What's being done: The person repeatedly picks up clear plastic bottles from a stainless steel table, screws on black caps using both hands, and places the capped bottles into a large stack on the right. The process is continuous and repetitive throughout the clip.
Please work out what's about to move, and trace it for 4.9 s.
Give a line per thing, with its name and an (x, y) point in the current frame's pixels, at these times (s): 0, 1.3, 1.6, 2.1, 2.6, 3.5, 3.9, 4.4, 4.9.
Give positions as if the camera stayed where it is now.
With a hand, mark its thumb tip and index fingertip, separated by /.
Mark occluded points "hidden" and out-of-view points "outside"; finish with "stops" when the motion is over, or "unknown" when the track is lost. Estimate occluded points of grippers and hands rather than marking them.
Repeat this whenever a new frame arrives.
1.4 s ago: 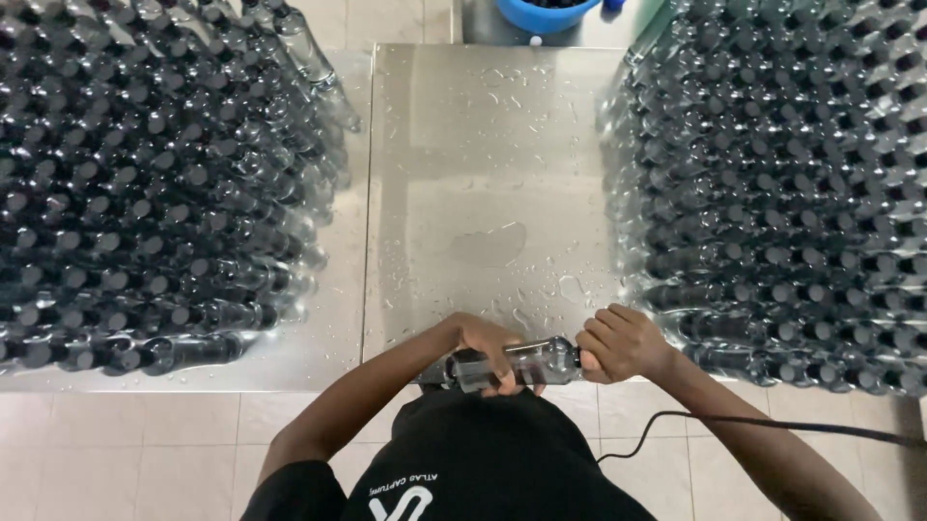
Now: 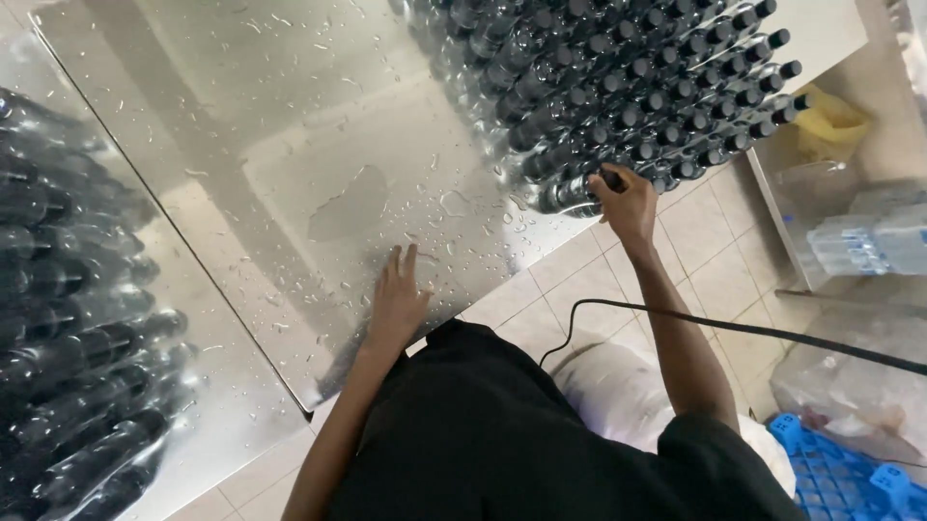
clear plastic bottle with black cap: hidden hidden outside (351, 267) (398, 257) (389, 314) (352, 393) (338, 434) (406, 344)
left hand: (429, 290)/(415, 243) (330, 390)/(318, 375) (282, 354)/(242, 334) (403, 261)/(396, 244) (420, 252)/(416, 249) (416, 319)/(401, 285) (395, 376)/(385, 322) (366, 424)/(380, 395) (413, 367)/(405, 318)

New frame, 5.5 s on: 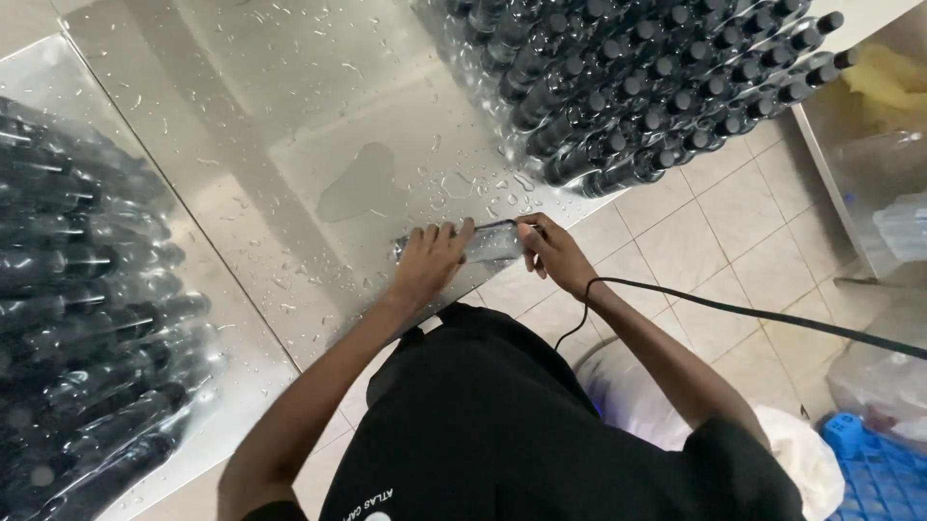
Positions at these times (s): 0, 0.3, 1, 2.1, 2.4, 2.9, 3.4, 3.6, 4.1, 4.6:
clear plastic bottle with black cap: (463, 243) (542, 235) (596, 198) hidden hidden hidden (593, 195) stops
clear plastic bottle with black cap: hidden hidden hidden (57, 362) (80, 355) (254, 314) (333, 286) (339, 280) (350, 287) (343, 307)
left hand: (459, 262)/(472, 227) (512, 273)/(502, 221) (578, 188)/(564, 175) (272, 395)/(262, 373) (248, 401)/(209, 390) (310, 310)/(286, 282) (351, 281)/(353, 277) (357, 276)/(359, 270) (377, 314)/(361, 288) (366, 324)/(357, 303)
right hand: (520, 225)/(514, 231) (566, 236)/(576, 218) (610, 196)/(630, 180) (106, 361)/(23, 333) (88, 366)/(55, 326) (214, 319)/(220, 240) (401, 251)/(408, 224) (397, 251)/(402, 227) (360, 242)/(347, 215) (361, 262)/(351, 223)

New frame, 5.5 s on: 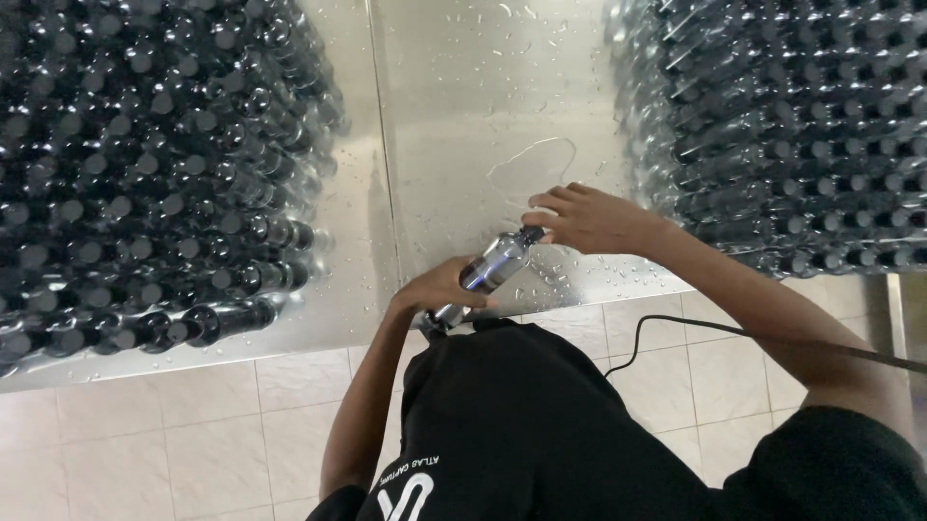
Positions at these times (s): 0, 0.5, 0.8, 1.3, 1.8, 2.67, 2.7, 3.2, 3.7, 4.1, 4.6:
clear plastic bottle with black cap: (485, 275) (501, 277) (508, 302) (544, 293) (555, 240) hidden hidden hidden hidden outside outside
clear plastic bottle with black cap: hidden hidden hidden hidden hidden hidden hidden hidden hidden (276, 51) (340, 121)
left hand: (493, 302)/(493, 280) (512, 304)/(505, 283) (502, 335)/(501, 333) (551, 321)/(542, 306) (545, 235)/(561, 222) (471, 282)/(432, 270) (471, 284)/(432, 273) (482, 298)/(450, 272) (453, 323)/(424, 299) (421, 315)/(388, 291) (403, 268)/(366, 234)
right hand: (543, 238)/(521, 216) (555, 234)/(580, 262) (561, 304)/(571, 269) (608, 274)/(614, 304) (612, 229)/(600, 254) unknown

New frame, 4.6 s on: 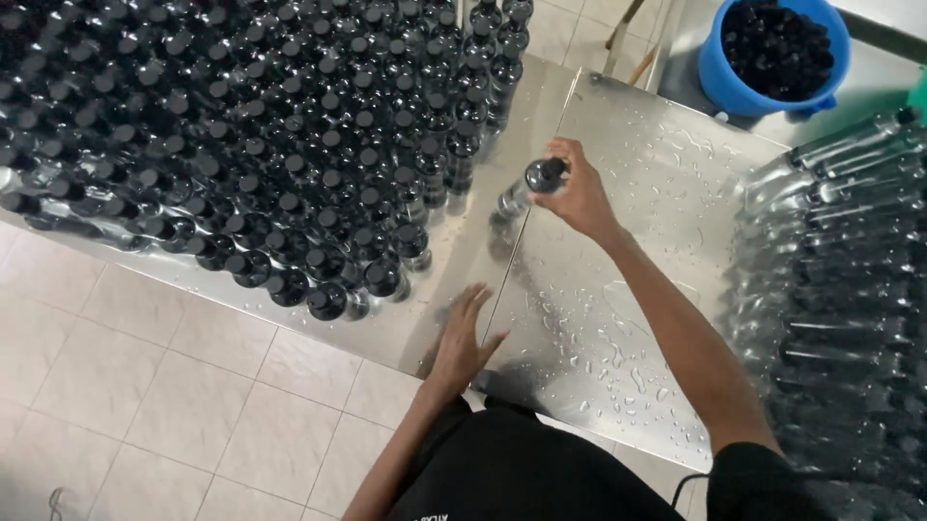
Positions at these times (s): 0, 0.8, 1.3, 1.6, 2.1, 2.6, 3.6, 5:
clear plastic bottle with black cap: (524, 191) (591, 338) (599, 352) (597, 362) (574, 360) (571, 361) (592, 412) (670, 333)
left hand: (509, 334)/(491, 288) (614, 350)/(609, 347) (622, 371)/(614, 362) (610, 399)/(609, 367) (592, 383)/(588, 374) (587, 381)/(583, 372) (594, 451)/(594, 422) (652, 341)/(681, 319)
right hand: (528, 195)/(550, 139) (662, 353)/(664, 341) (670, 335)/(669, 316) (665, 333)/(657, 311) (661, 346)/(653, 320) (654, 350)/(646, 326) (657, 429)/(676, 421) (749, 338)/(725, 345)

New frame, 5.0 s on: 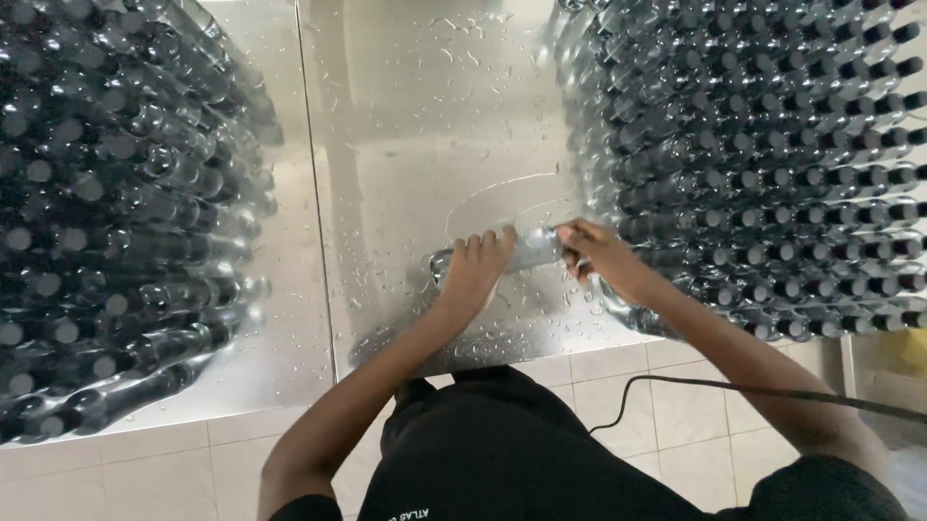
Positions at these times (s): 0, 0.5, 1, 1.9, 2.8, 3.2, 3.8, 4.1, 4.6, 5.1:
clear plastic bottle with black cap: (500, 253) (553, 110) outside hidden hidden hidden hidden hidden hidden hidden
clear plastic bottle with black cap: hidden hidden hidden (192, 72) (413, 312) (440, 297) (452, 301) (438, 321) (408, 369) (399, 379)
left hand: (494, 265)/(507, 234) (421, 321)/(381, 289) (405, 368)/(369, 342) (339, 414)/(302, 383) (429, 324)/(435, 295) (462, 296)/(464, 289) (474, 313)/(466, 296) (458, 352)/(456, 317) (420, 400)/(434, 357) (410, 422)/(418, 362)

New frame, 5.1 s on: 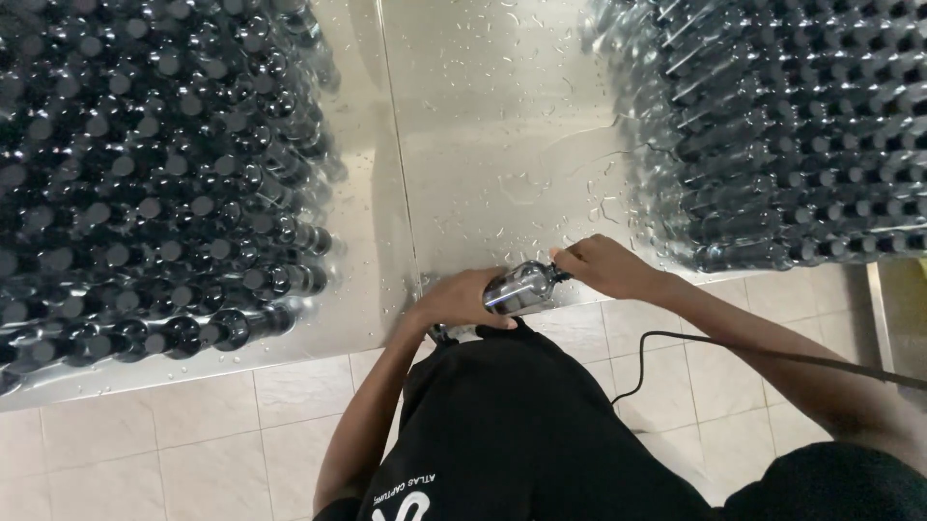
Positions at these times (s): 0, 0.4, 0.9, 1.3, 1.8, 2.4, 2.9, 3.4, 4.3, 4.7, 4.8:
clear plastic bottle with black cap: (500, 297) (516, 325) (549, 276) (566, 174) (639, 10) outside outside hidden hidden hidden hidden
clear plastic bottle with black cap: hidden hidden hidden hidden hidden hidden hidden hidden (298, 142) (426, 222) (460, 227)
left hand: (522, 326)/(514, 282) (519, 356)/(529, 350) (556, 273)/(565, 264) (560, 169)/(583, 153) (536, 231)/(511, 189) (531, 275)/(503, 246) (513, 300)/(489, 278) (516, 304)/(492, 275) (419, 330)/(395, 306) (473, 247)/(401, 195) (500, 245)/(446, 202)
right hand: (550, 250)/(574, 276) (579, 313)/(588, 299) (597, 266)/(617, 282) (631, 144)/(621, 161) outside outside outside outside (286, 127)/(294, 109) (412, 178)/(429, 170) (452, 177)/(464, 178)

